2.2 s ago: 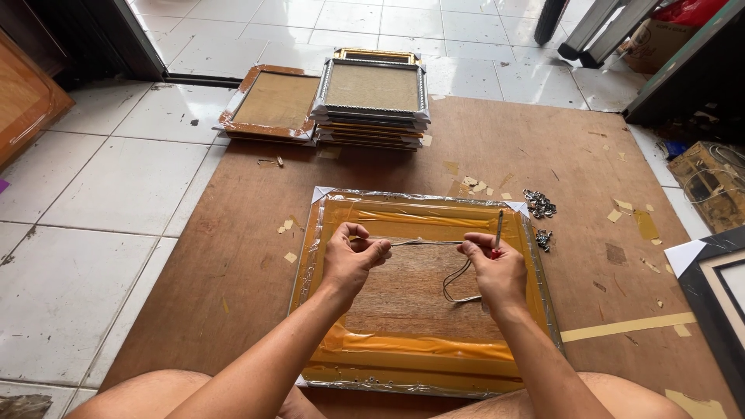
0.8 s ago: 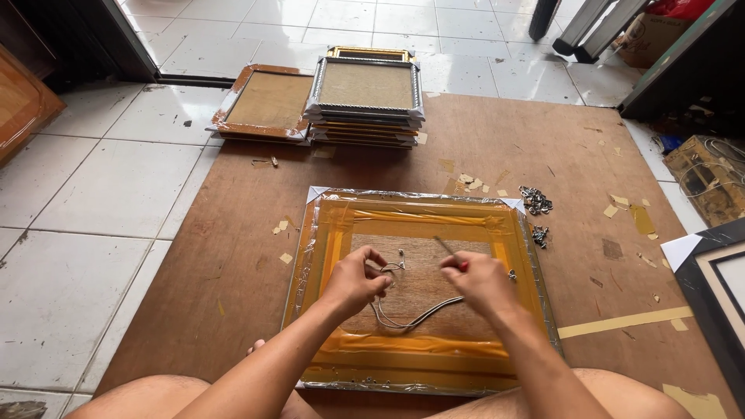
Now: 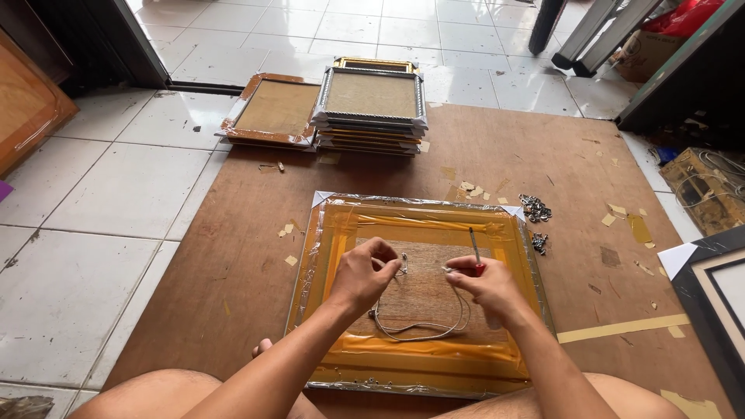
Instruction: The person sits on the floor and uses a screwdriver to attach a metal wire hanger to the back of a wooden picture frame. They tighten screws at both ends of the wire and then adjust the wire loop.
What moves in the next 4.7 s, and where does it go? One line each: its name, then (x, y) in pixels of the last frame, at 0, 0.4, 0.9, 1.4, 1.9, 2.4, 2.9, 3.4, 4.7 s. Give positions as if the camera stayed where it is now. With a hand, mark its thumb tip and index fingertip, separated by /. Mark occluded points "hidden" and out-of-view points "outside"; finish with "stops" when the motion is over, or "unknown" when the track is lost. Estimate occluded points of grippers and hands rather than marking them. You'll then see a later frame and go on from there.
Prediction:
red and clear handled screwdriver: (478, 267) (454, 274) (458, 270) (462, 267) (458, 269) (462, 269) (457, 270) stops
thin gray hanging wire: (419, 328) (409, 319) stops
small metal hanger clip: (404, 257) (418, 275) (418, 270) stops
left hand: (397, 264)/(396, 261) (414, 280)/(413, 267) (413, 269)/(422, 263) (417, 271)/(420, 262) (418, 267)/(417, 255) (420, 263)/(418, 256) (417, 272)/(414, 259) (416, 265)/(401, 254) (416, 272)/(406, 254)
right hand: (450, 278)/(449, 263) (416, 286)/(419, 277) (427, 266)/(420, 261) (422, 266)/(423, 262) (423, 269)/(421, 264) (427, 268)/(428, 263) (424, 267)/(425, 265) (423, 262)/(423, 264) (419, 269)/(422, 266)

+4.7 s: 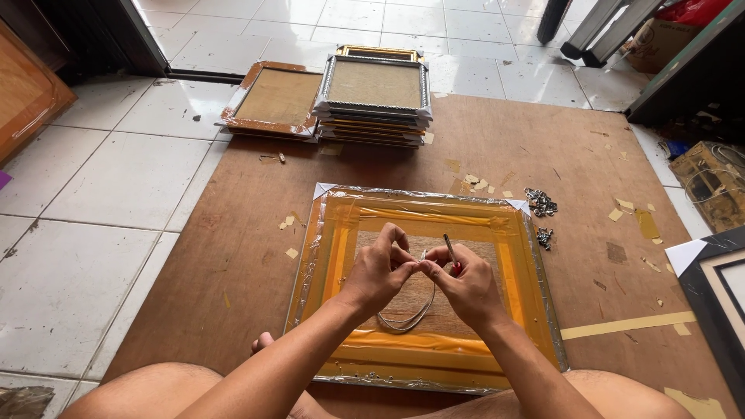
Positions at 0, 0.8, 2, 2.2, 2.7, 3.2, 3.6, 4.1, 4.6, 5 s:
red and clear handled screwdriver: (456, 267) (453, 264) (452, 267) (454, 267) (462, 267) (456, 265) (455, 267) (455, 264) (474, 260) (487, 256)
thin gray hanging wire: (412, 312) (411, 311) (413, 310) (416, 311) (415, 308) (415, 306) (414, 306) (413, 298) (410, 240) (402, 241)
small metal hanger clip: (421, 263) (422, 260) (422, 264) (420, 265) (423, 264) (427, 264) (423, 267) (424, 268) (446, 260) (466, 260)
left hand: (418, 269)/(409, 250) (411, 263)/(400, 243) (412, 267)/(408, 248) (410, 266)/(406, 249) (413, 263)/(419, 261) (420, 266)/(423, 262) (416, 271)/(416, 268) (413, 259)/(413, 256) (372, 231)/(373, 225) (343, 225)/(334, 228)
right hand: (422, 265)/(425, 263) (431, 256)/(427, 265) (420, 271)/(419, 257) (420, 273)/(419, 263) (422, 267)/(422, 255) (426, 264)/(439, 257) (424, 269)/(441, 261) (423, 269)/(443, 259) (447, 264)/(464, 257) (471, 262)/(479, 258)

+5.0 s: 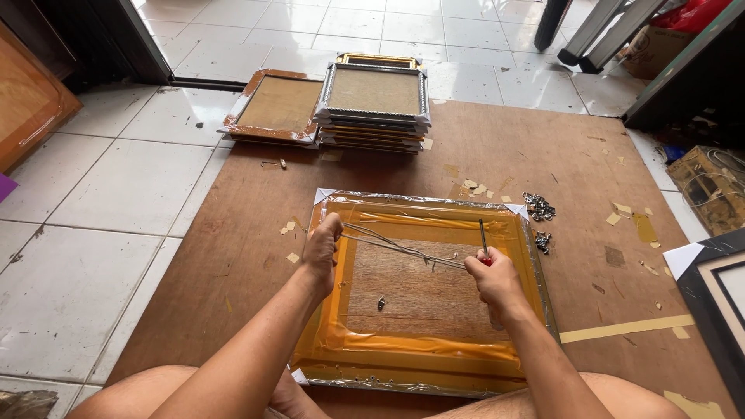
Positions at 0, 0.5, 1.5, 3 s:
red and clear handled screwdriver: (487, 261) (512, 263) (540, 241) (484, 280)
thin gray hanging wire: (402, 247) (410, 264) (441, 260) (456, 252)
small metal hanger clip: (466, 265) hidden hidden (454, 239)
left hand: (343, 230)/(334, 234) (314, 248)/(312, 250) (403, 286)/(401, 294) (439, 288)/(440, 260)
right hand: (471, 267)/(479, 263) (512, 273)/(504, 277) (551, 223)/(555, 211) (464, 249)/(447, 247)

